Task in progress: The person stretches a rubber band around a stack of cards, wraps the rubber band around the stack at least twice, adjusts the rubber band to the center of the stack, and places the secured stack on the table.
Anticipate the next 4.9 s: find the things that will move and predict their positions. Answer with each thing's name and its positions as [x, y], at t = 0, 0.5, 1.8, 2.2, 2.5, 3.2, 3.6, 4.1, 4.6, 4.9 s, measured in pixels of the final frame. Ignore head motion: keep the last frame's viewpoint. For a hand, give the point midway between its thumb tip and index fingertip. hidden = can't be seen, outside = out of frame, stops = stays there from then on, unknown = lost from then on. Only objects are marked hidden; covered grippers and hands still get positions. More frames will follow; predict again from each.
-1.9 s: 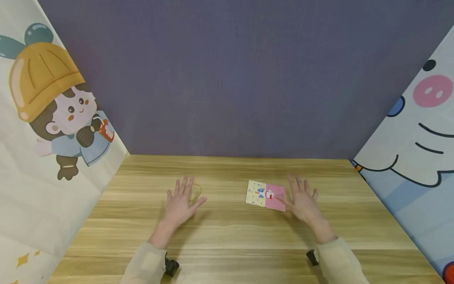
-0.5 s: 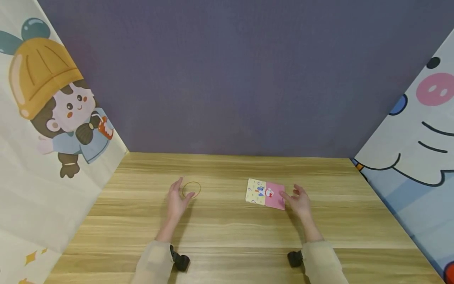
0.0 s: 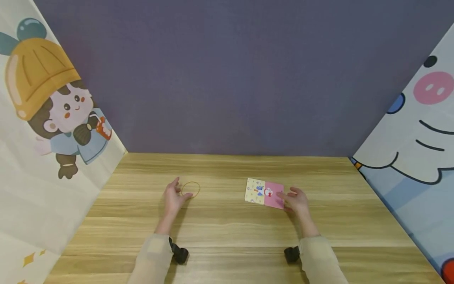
stack of pink and yellow cards: [265, 193] [265, 193] [262, 194] [262, 193] [261, 194] [259, 201] stops
left hand: [186, 187] [186, 191] [188, 193] [188, 193] [188, 193] [184, 197] stops
right hand: [288, 193] [285, 196] [283, 198] [283, 199] [279, 197] [274, 206] [274, 205] [276, 205] [277, 201] [277, 200]

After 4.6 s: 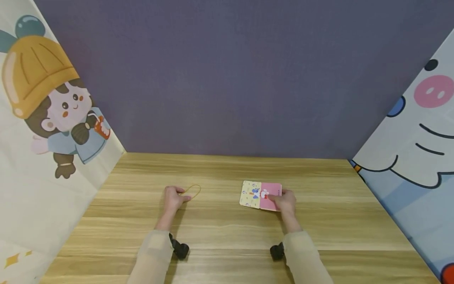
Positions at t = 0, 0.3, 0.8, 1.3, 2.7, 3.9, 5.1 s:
stack of pink and yellow cards: [261, 196] [261, 195] [261, 193] [261, 193] [252, 203] [248, 202] [246, 203]
thin yellow rubber band: [192, 192] [192, 191] [192, 192] [194, 192] [189, 199] [202, 200] [208, 202]
left hand: [188, 197] [188, 197] [187, 197] [189, 197] [181, 198] [198, 196] [211, 201]
right hand: [277, 196] [277, 194] [275, 193] [275, 191] [266, 205] [261, 205] [260, 208]

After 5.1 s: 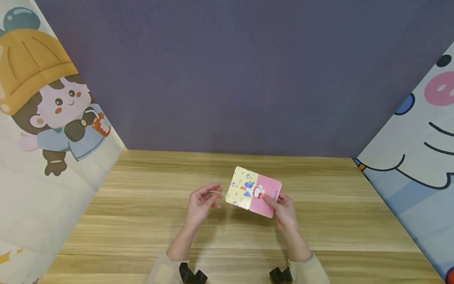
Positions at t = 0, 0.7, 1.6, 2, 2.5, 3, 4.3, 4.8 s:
stack of pink and yellow cards: [254, 192] [253, 192] [249, 199] [246, 203] [247, 203] [258, 186] [272, 172] [267, 175]
thin yellow rubber band: [216, 193] [218, 192] [221, 192] [222, 193] [225, 195] [240, 178] [260, 180] [255, 180]
left hand: [221, 191] [223, 191] [225, 190] [227, 191] [228, 193] [236, 189] [251, 206] [249, 202]
right hand: [268, 196] [268, 196] [263, 200] [260, 203] [262, 199] [273, 187] [280, 181] [273, 184]

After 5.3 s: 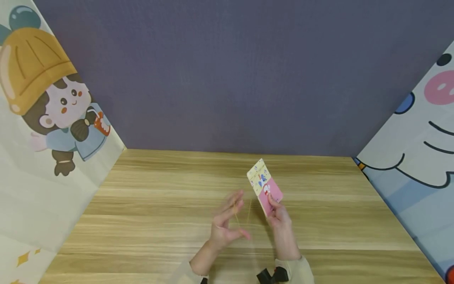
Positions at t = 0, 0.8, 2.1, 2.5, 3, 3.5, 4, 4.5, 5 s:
stack of pink and yellow cards: [265, 186] [267, 184] [265, 196] [260, 204] [256, 208] stops
thin yellow rubber band: [247, 201] [256, 169] [245, 194] [239, 204] [236, 207] [235, 208] [237, 211] stops
left hand: [246, 221] [232, 199] [233, 193] [241, 202] [240, 200] [243, 198] [246, 198] [242, 193] [232, 179]
right hand: [271, 196] [276, 192] [282, 193] [275, 199] [271, 203] [270, 204] [271, 206] [267, 207] [272, 205]

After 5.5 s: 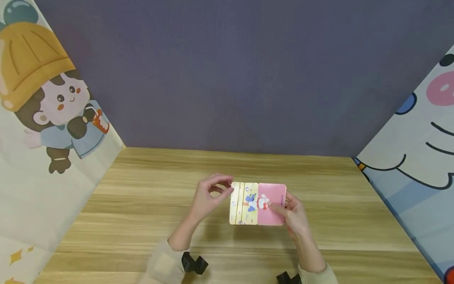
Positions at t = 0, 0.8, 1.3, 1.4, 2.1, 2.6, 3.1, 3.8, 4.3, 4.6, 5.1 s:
stack of pink and yellow cards: [258, 204] [261, 192] [258, 195] [259, 195] [256, 194] [257, 192] [256, 192] [251, 192] [251, 194] [251, 197] [251, 199]
thin yellow rubber band: [240, 204] [245, 190] [242, 192] [242, 191] [241, 191] [242, 188] [242, 188] [238, 190] [237, 191] [236, 195] [236, 197]
left hand: [234, 185] [240, 187] [237, 203] [236, 203] [238, 204] [238, 204] [240, 210] [247, 214] [232, 206] [229, 193] [230, 179]
right hand: [274, 199] [278, 191] [275, 195] [275, 195] [271, 193] [272, 192] [273, 193] [267, 193] [268, 193] [267, 196] [267, 197]

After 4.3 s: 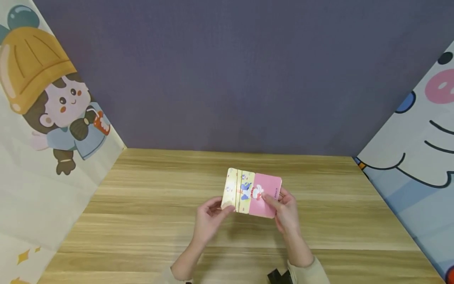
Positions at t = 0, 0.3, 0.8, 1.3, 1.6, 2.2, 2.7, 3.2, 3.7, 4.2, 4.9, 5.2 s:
stack of pink and yellow cards: [252, 193] [251, 196] [251, 198] [250, 199] [249, 200] [246, 201] [247, 201] [248, 201] [243, 205] stops
thin yellow rubber band: [238, 191] [237, 194] [237, 196] [236, 198] [235, 200] [234, 200] [235, 200] [236, 201] stops
left hand: [233, 205] [230, 192] [231, 179] [235, 178] [238, 180] [241, 181] [239, 182] [241, 183] [248, 188] [242, 184] [247, 188] [247, 184]
right hand: [268, 192] [267, 195] [267, 196] [266, 197] [266, 197] [262, 198] [264, 198] [263, 199] [258, 201] stops

